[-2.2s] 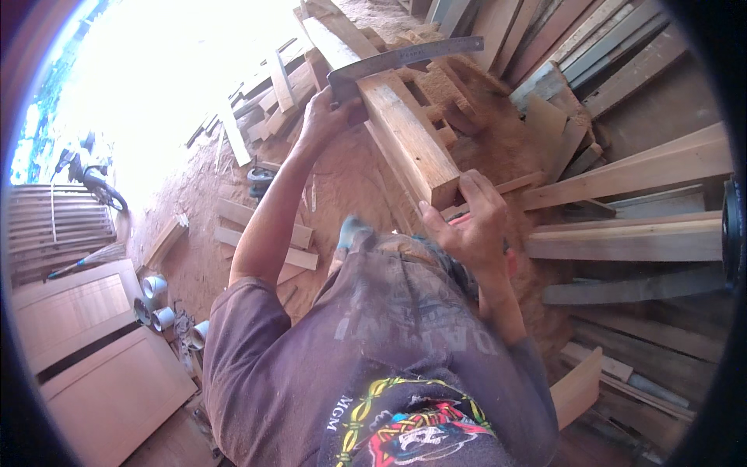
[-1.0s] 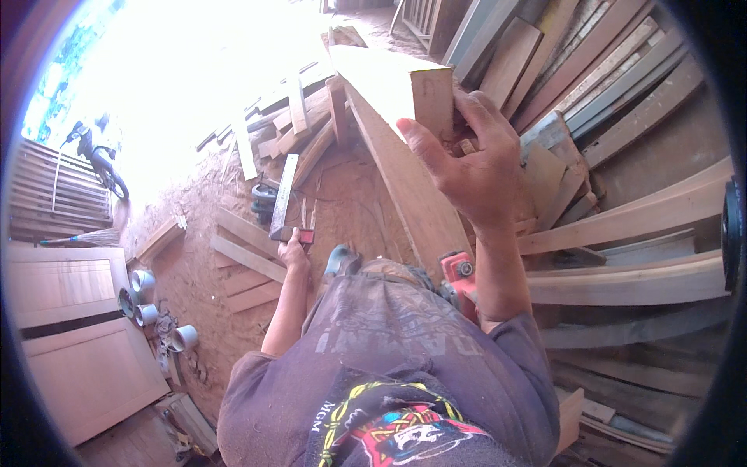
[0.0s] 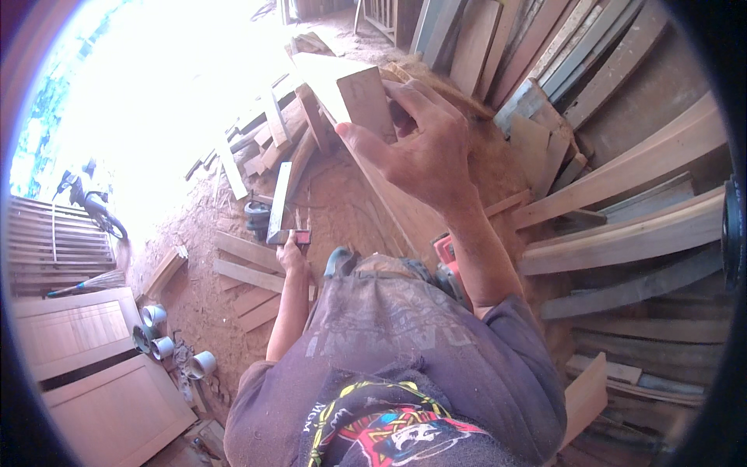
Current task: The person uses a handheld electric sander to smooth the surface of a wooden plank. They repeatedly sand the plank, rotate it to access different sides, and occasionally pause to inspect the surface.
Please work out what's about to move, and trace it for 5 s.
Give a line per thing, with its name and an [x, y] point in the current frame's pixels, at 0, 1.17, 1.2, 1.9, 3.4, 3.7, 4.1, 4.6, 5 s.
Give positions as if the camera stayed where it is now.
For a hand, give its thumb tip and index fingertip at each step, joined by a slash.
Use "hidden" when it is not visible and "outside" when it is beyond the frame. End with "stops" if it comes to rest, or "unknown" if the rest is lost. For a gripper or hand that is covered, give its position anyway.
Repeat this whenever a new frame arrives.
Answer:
long squared wooden plank: [341, 91] [367, 166] stops
metal try square: [279, 210] [367, 206] [367, 204] [378, 203] [375, 191] [346, 154] [346, 153] [344, 148] [349, 158]
red electric planer: [449, 263] [471, 283] [470, 282] [432, 252] [402, 194] [351, 124] [317, 86] [286, 52] [352, 87]
left hand: [291, 230]/[286, 228] [385, 207]/[385, 213] [385, 206]/[385, 212] [395, 206]/[390, 212] [387, 200]/[385, 204] [362, 157]/[367, 159] [363, 150]/[366, 156] [362, 146]/[361, 156] [367, 157]/[366, 167]
right hand: [353, 128]/[376, 90] [482, 279]/[483, 285] [484, 282]/[479, 294] [443, 252]/[447, 273] [410, 185]/[414, 208] [355, 110]/[358, 128] [320, 67]/[328, 85] [289, 30]/[297, 44] [368, 56]/[365, 75]

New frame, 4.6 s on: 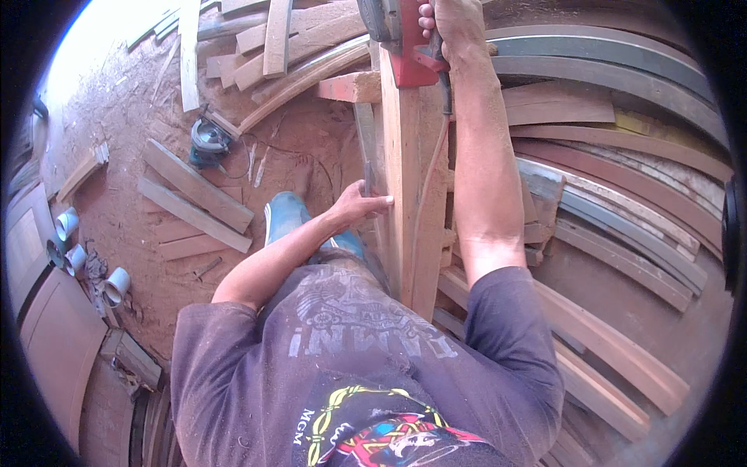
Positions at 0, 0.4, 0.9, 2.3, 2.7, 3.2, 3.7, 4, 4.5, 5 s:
metal try square: [368, 175] [365, 185] [351, 232] [358, 229] [356, 229] [367, 224] [377, 220] [376, 202] [385, 206] [385, 200]
red electric planer: [406, 29] [451, 234] [451, 387] [414, 413] [411, 401] [418, 359] [428, 285] [428, 222] [407, 47] [464, 263]
left hand: [394, 200]/[381, 196] [387, 205]/[378, 205] [377, 239]/[370, 243] [379, 240]/[373, 246] [376, 252]/[379, 249] [391, 247]/[380, 239] [400, 254]/[387, 238] [408, 247]/[391, 223] [410, 252]/[397, 217] [409, 243]/[399, 217]
right hand: outside/[418, 2] [508, 195]/[477, 182] [460, 364]/[444, 357] [423, 326]/[411, 327] [430, 290]/[417, 296] [436, 237]/[421, 249] [443, 160]/[420, 166] [444, 104]/[429, 129] outside/[421, 5] [514, 217]/[486, 203]

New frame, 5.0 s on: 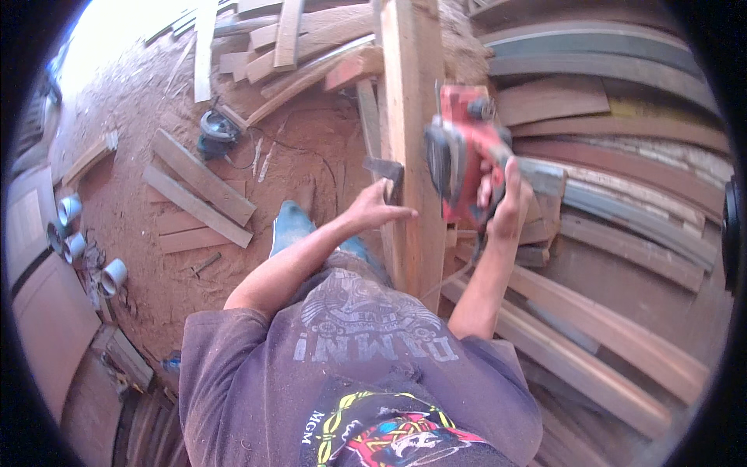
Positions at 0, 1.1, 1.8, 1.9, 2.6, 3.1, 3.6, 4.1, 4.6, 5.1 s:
long squared wooden plank: [404, 123] [404, 123] [381, 167] [389, 174] [420, 173] [425, 161] [428, 219] [446, 248] [488, 232] [500, 193]
metal try square: [388, 173] [283, 184] [402, 242] [422, 259] [472, 287] [478, 281] [461, 148] [425, 33] [419, 15] outside
red electric planer: [467, 152] [443, 358] [445, 389] stops
left hand: [412, 213]/[402, 192] [284, 197]/[284, 194] [362, 273]/[363, 254] [388, 283]/[389, 262] [419, 317]/[423, 294] [420, 311]/[421, 287] [400, 181]/[399, 159] [380, 59]/[380, 48] [378, 33]/[375, 26] [373, 17]/[372, 12]
right hand: [516, 160]/[487, 155] [433, 337]/[423, 338] [382, 287]/[402, 276] [389, 297]/[411, 283] [412, 332]/[444, 309] [417, 327]/[446, 310] [425, 346]/[448, 334] [428, 381]/[460, 359] [439, 400]/[487, 381] [454, 403]/[497, 374]

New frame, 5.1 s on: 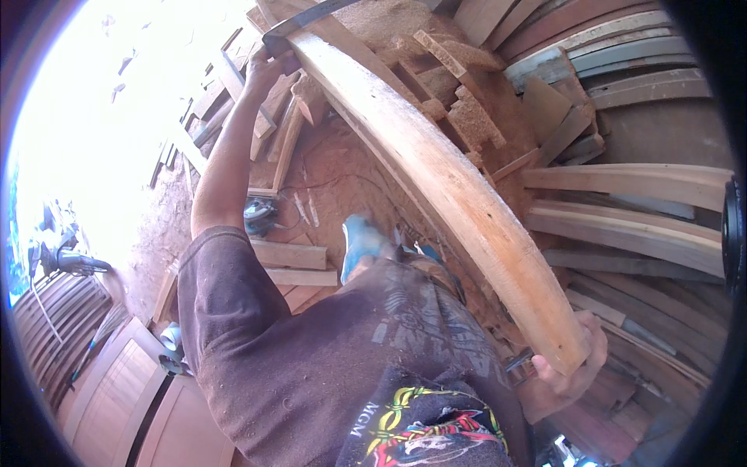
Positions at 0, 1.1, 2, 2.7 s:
long squared wooden plank: [430, 161] [412, 141] [408, 135] [408, 135]
metal try square: [298, 21] [272, 156] [361, 153] [547, 320]
left hand: [291, 52]/[287, 48] [288, 184]/[281, 180] [363, 224]/[358, 215] [467, 263]/[464, 251]
right hand: [535, 361]/[574, 314] [485, 252]/[468, 269] [448, 234]/[442, 237] [514, 331]/[529, 322]

